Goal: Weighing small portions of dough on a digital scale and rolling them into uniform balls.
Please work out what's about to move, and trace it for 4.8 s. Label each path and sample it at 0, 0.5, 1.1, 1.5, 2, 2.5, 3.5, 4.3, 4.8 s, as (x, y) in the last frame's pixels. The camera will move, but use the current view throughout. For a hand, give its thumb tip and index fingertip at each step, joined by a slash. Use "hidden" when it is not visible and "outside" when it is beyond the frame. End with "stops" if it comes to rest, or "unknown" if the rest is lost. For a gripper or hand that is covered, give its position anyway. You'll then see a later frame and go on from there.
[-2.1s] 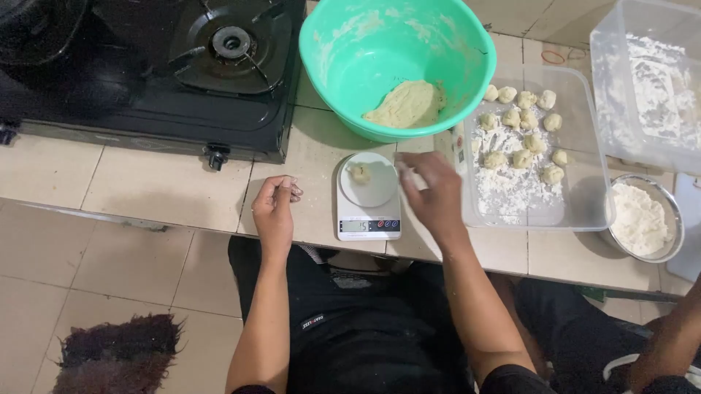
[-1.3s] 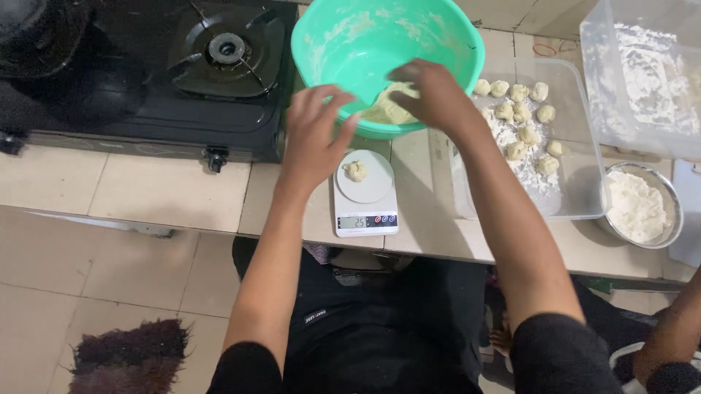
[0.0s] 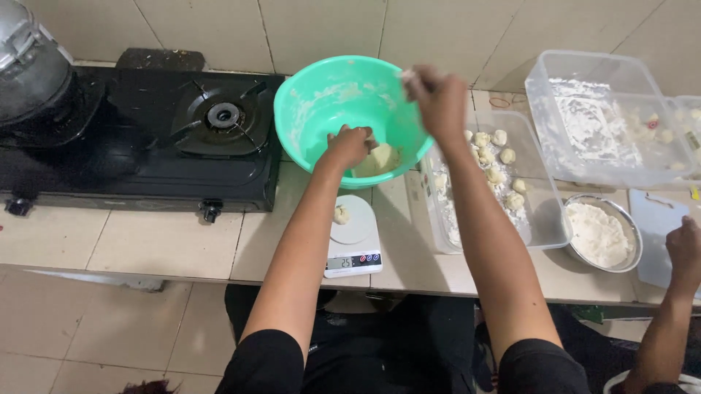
small dough ball: (341, 213) (341, 213) (341, 213) (338, 213) (336, 212) (339, 214) (332, 211) (335, 210) (360, 224)
tiny pinch of dough: (406, 77) (354, 198) hidden hidden hidden hidden hidden hidden hidden
left hand: (370, 143)/(369, 149) (305, 144)/(308, 148) (319, 193)/(319, 168) (304, 204)/(305, 187) (307, 217)/(311, 208) (332, 222)/(343, 207) (291, 213)/(293, 207) (303, 218)/(308, 216) (310, 194)/(312, 177)
right hand: (407, 74)/(404, 80) (359, 200)/(346, 196) (349, 218)/(341, 211) (355, 213)/(342, 206) (356, 219)/(343, 211) (363, 227)/(362, 188) (399, 202)/(411, 201) (329, 224)/(336, 197) (326, 257)/(317, 223)

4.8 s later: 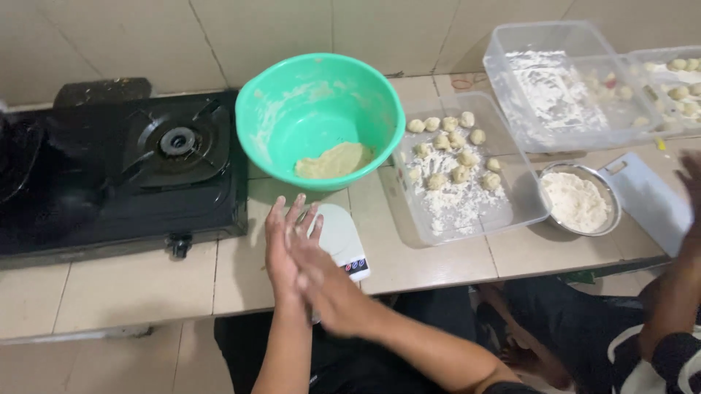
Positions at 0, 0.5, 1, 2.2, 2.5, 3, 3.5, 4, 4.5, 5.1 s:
small dough ball: (338, 239) (369, 251) (402, 264) hidden hidden hidden hidden hidden hidden (457, 201)
small dough ball: hidden hidden hidden hidden hidden hidden (350, 114) (362, 87) (349, 75) (323, 164)
left hand: (279, 218)/(281, 199) (325, 228)/(334, 202) (253, 231)/(271, 206) (298, 148)/(288, 156) (299, 150)/(289, 160) (308, 153)/(295, 156) (353, 141)/(342, 120) (353, 143)/(338, 127) (288, 66)/(312, 73) (305, 123)/(312, 131)
right hand: (304, 283)/(290, 247) (337, 286)/(350, 218) (396, 241)/(394, 237) (307, 139)/(308, 138) (303, 170)/(295, 156) (325, 153)/(312, 128) (346, 108)/(348, 98) (360, 78)/(361, 72) (366, 87)/(352, 53) (333, 188)/(313, 131)

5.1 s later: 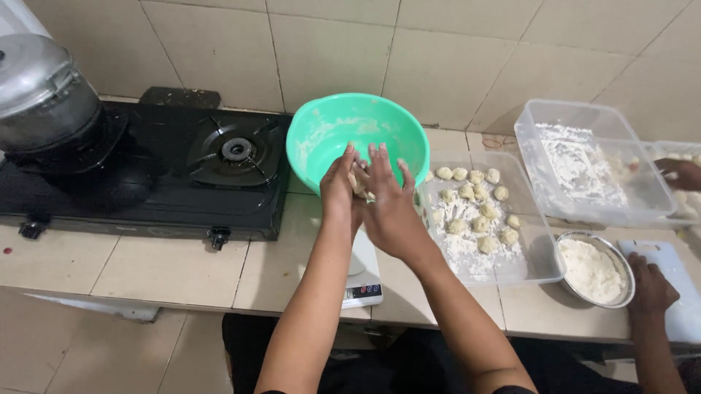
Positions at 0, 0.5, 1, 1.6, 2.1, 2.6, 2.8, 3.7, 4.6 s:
small dough ball: (363, 186) (389, 236) (367, 237) (347, 238) (348, 247) (348, 248) (348, 248) (448, 216) hidden
left hand: (353, 148)/(357, 156) (390, 207)/(367, 168) (323, 206)/(313, 178) (304, 241)/(313, 242) (305, 240)/(314, 240) (292, 238)/(297, 237) (293, 239)/(297, 236) (293, 240)/(298, 239) (296, 247)/(298, 246)
right hand: (368, 207)/(363, 156) (414, 197)/(386, 190) (375, 218)/(369, 233) (351, 246)/(352, 213) (359, 251)/(358, 215) (429, 225)/(427, 218) (431, 227)/(427, 223) (444, 222)/(445, 206) (350, 171)/(345, 155)

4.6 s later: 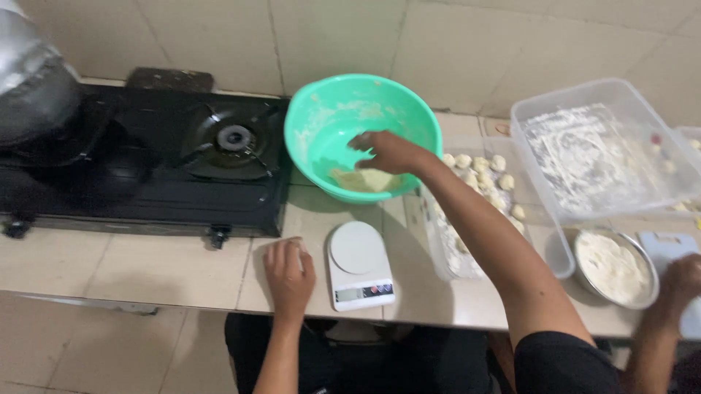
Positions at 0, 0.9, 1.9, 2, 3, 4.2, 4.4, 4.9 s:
lumpy dough portion: hidden hidden (425, 56) (418, 68) (361, 194) (362, 246) stops
left hand: (301, 246)/(303, 246) (359, 166)/(344, 132) (391, 150)/(370, 152) (374, 111)/(368, 119) (302, 179)/(340, 147) (294, 238)/(297, 232) (272, 239)/(278, 234) (285, 238)/(291, 236)
right hand: (358, 164)/(351, 146) (363, 168)/(363, 160) (427, 71)/(423, 36) (423, 79)/(421, 35) (351, 218)/(368, 183) (425, 220)/(429, 214) (479, 214)/(486, 213) (380, 256)/(384, 230)

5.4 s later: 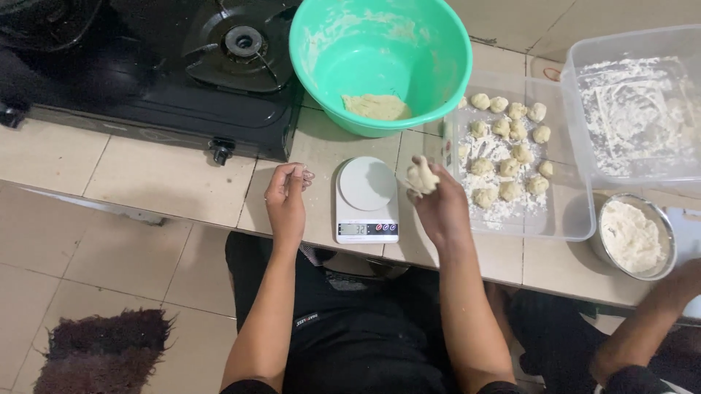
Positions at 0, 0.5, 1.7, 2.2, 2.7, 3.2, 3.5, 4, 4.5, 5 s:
lumpy dough portion: (422, 177) hidden hidden hidden (438, 195) (480, 228) (463, 225) (381, 177) (380, 181) (383, 188)
left hand: (297, 169)/(305, 168) (304, 173)/(313, 173) (329, 174)/(332, 166) (304, 174)/(307, 170) stops
right hand: (431, 165)/(415, 158) (394, 260)/(380, 232) (390, 260)/(382, 231) (396, 211)/(392, 208) (452, 195)/(449, 172) (498, 206)/(473, 191) (474, 192)/(458, 187) (398, 173)/(396, 156) (388, 167)/(397, 154) (466, 167)/(467, 165)

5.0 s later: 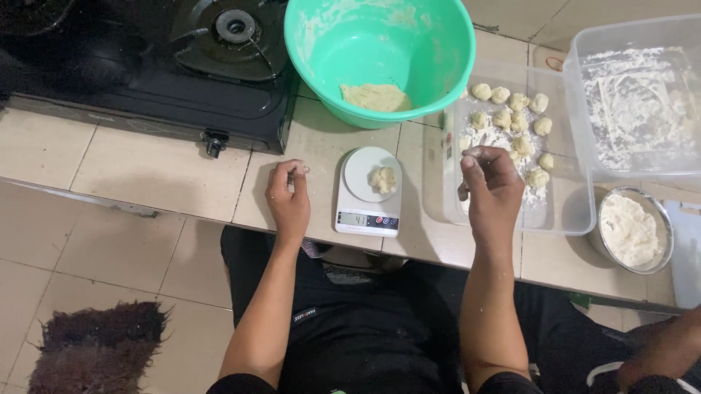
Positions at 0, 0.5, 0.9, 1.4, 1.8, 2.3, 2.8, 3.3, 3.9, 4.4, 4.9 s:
small dough scrap: hidden hidden hidden (413, 167) (444, 168) hidden hidden hidden (436, 196) (437, 199) (448, 205)
left hand: (298, 167)/(301, 166) (368, 201)/(361, 171) (378, 183)/(388, 163) (382, 178)/(385, 161) (378, 175)/(378, 146) (277, 157)/(282, 149) (331, 172)/(335, 160) (384, 187)/(391, 184) (387, 175)/(389, 168) (373, 163)/(357, 119) (274, 164)/(287, 148)
right hand: (468, 159)/(469, 156) (393, 193)/(378, 160) (387, 173)/(387, 166) (409, 168)/(412, 160) (450, 199)/(454, 156) (465, 187)/(465, 175) (423, 195)/(415, 185) (395, 190)/(399, 188) (455, 191)/(432, 188) (456, 194)/(435, 193) (441, 208)/(447, 197)

